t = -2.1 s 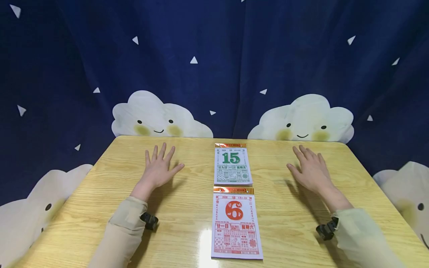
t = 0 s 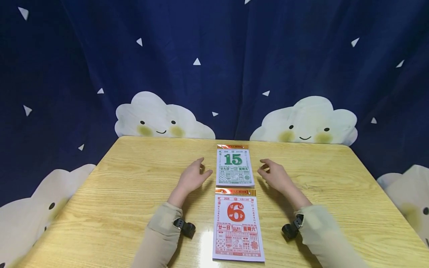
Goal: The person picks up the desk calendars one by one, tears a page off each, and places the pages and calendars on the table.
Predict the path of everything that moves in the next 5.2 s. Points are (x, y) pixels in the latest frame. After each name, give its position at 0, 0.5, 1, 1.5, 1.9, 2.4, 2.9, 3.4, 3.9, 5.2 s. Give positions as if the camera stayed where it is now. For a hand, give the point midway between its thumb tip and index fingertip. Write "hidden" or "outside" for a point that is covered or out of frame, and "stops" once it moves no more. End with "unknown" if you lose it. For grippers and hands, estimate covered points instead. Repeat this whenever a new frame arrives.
tear-off calendar (15/16): (235, 165) (235, 165) (234, 165) (235, 165) (233, 166) (234, 163) (234, 160) (233, 157) (233, 155) (235, 149)
green 15 calendar page: (235, 167) (235, 167) (234, 167) (235, 167) (233, 167) (234, 166) (234, 162) (233, 159) (233, 158) (235, 152)
left hand: (209, 164) (215, 167) (220, 168) (216, 169) (217, 169) (219, 166) (219, 162) (217, 160) (216, 159) (215, 154)
right hand: (261, 165) (254, 169) (253, 170) (252, 171) (252, 171) (253, 170) (253, 166) (254, 162) (253, 161) (257, 157)

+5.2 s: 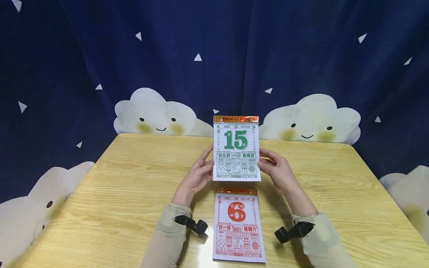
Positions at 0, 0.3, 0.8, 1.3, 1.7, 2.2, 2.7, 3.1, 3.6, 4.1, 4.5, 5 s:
green 15 calendar page: (237, 151) (235, 150) (235, 150) (234, 150) (233, 150) (232, 148) (240, 140) (248, 134) (250, 132) (253, 128) stops
right hand: (258, 156) (258, 152) (238, 178) (240, 176) (239, 174) (247, 162) (259, 142) (271, 135) (272, 133) (278, 130) (276, 127) (279, 124)

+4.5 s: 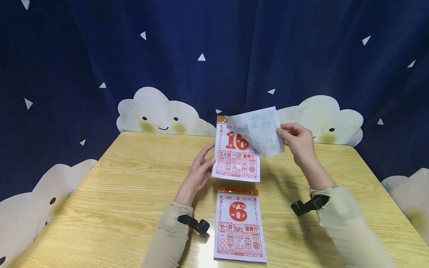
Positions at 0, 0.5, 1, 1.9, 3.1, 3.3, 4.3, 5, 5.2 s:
tear-off calendar (15/16): (237, 148) (237, 148) (237, 148) (232, 145) (222, 143) (221, 144) (219, 151) (219, 156) (220, 158)
green 15 calendar page: (256, 129) (259, 127) (257, 126) (265, 122) (288, 117) (287, 119) (280, 140) (281, 143) (284, 144)
left hand: (216, 151) (216, 151) (216, 151) (212, 149) (204, 148) (202, 149) (202, 153) (203, 156) (205, 157)
right hand: (279, 128) (282, 125) (280, 123) (290, 121) (314, 120) (312, 123) (305, 139) stops

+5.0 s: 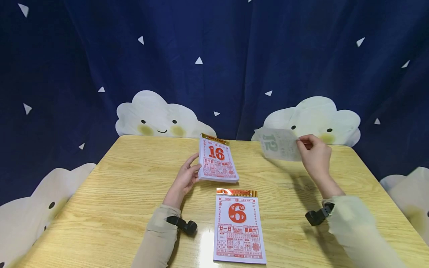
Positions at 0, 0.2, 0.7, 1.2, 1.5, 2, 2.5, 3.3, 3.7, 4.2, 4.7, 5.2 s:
green 15 calendar page: (279, 144) (281, 145) (278, 148) (266, 155) (265, 159) (266, 163) (265, 163) (267, 165) (268, 166) stops
left hand: (202, 158) (203, 159) (204, 159) (205, 160) (204, 161) (204, 162) (206, 167) (204, 166) (203, 165) (202, 176) (203, 185) (213, 198)
right hand: (300, 139) (299, 139) (290, 148) (280, 159) (275, 166) (270, 174) (267, 177) (267, 180) (265, 181) (263, 186) (262, 196) (260, 204)

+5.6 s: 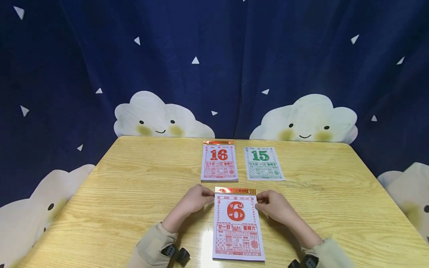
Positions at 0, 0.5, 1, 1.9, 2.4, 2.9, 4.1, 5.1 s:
tear-off calendar (6/7): (237, 223) (234, 208) (233, 195) (232, 176) (236, 164) (235, 160) (233, 160) (232, 159)
red 6 calendar page: (237, 226) (234, 211) (233, 199) (232, 180) (236, 167) (235, 164) (233, 163) (232, 162)
left hand: (216, 197) (216, 186) (214, 179) (213, 168) (214, 155) (214, 151) (210, 154) (211, 155)
right hand: (258, 202) (258, 191) (255, 183) (256, 171) (260, 158) (261, 157) (253, 161) (235, 190)

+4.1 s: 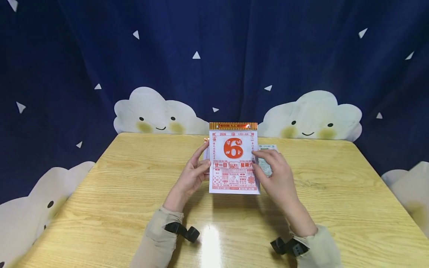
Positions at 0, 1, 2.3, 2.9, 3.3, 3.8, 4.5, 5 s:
red 6 calendar page: (234, 161) (233, 160) (234, 156) (240, 153) (247, 149) (250, 145) (254, 140) (255, 136)
right hand: (255, 160) (236, 189) (247, 167) (258, 158) (269, 151) (271, 145) (277, 139) (278, 134)

